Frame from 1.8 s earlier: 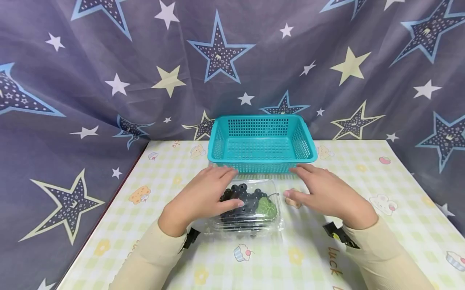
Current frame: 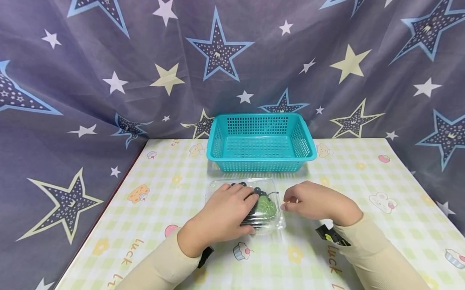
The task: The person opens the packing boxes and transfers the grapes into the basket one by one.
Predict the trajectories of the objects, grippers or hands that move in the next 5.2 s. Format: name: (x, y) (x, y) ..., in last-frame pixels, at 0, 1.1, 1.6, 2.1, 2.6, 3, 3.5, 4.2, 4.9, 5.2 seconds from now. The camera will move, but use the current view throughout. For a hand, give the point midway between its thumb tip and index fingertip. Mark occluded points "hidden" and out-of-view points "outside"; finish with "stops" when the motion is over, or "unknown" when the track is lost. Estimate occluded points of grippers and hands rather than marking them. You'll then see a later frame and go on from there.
clear plastic clamshell box: (243, 207) (239, 201) stops
left hand: (250, 212) (244, 203) (261, 209) (267, 212) (264, 213) (265, 212) (263, 211) (263, 209) (252, 206) (247, 207)
right hand: (277, 207) (268, 198) (271, 206) (271, 216) stops

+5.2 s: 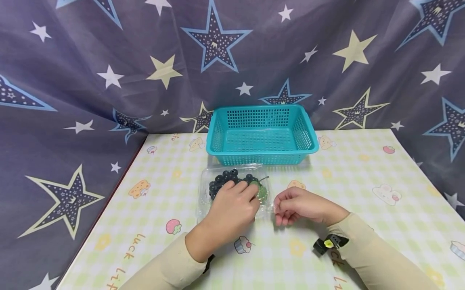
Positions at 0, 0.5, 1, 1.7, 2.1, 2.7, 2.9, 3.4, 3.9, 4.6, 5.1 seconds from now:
left hand: (247, 202) (243, 202) (241, 202) (235, 203) (229, 205) (219, 206) (218, 207) (213, 210) (208, 210) stops

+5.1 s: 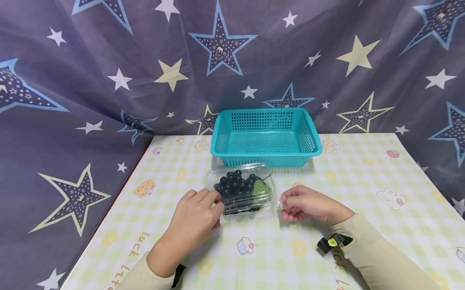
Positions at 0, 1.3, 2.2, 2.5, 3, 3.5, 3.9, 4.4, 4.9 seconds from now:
left hand: (212, 209) (212, 209) (211, 202) (209, 202) (206, 196) (203, 188) (201, 178) (198, 168) (196, 157)

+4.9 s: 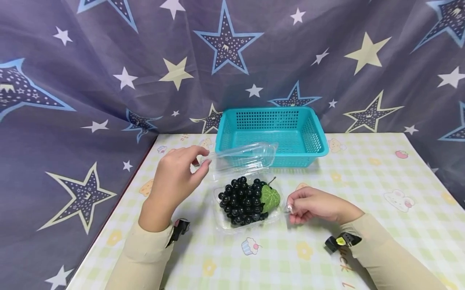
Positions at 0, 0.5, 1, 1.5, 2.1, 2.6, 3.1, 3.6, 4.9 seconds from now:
right hand: (285, 212) (286, 211) (287, 209) (279, 183) (267, 178) (268, 179) (268, 180) (267, 177) (261, 176)

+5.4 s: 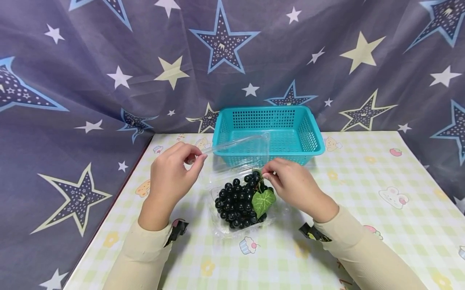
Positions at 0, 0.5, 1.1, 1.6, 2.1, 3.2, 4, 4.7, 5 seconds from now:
bunch of black grapes with green leaves: (245, 201) (246, 200) (247, 199) (248, 200) (248, 199) (248, 196) (249, 193) (252, 191) (254, 188)
right hand: (256, 175) (256, 174) (257, 173) (256, 172) (255, 172) (252, 162) (250, 159) (252, 155) (253, 152)

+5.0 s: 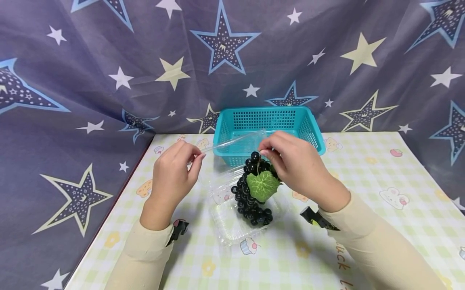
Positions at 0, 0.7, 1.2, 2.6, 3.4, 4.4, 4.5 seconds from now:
bunch of black grapes with green leaves: (255, 188) (259, 184) (262, 180) (271, 163) (280, 149) (288, 130) (290, 126)
right hand: (254, 152) (257, 145) (260, 140) (271, 119) (282, 98) (292, 73) (293, 70)

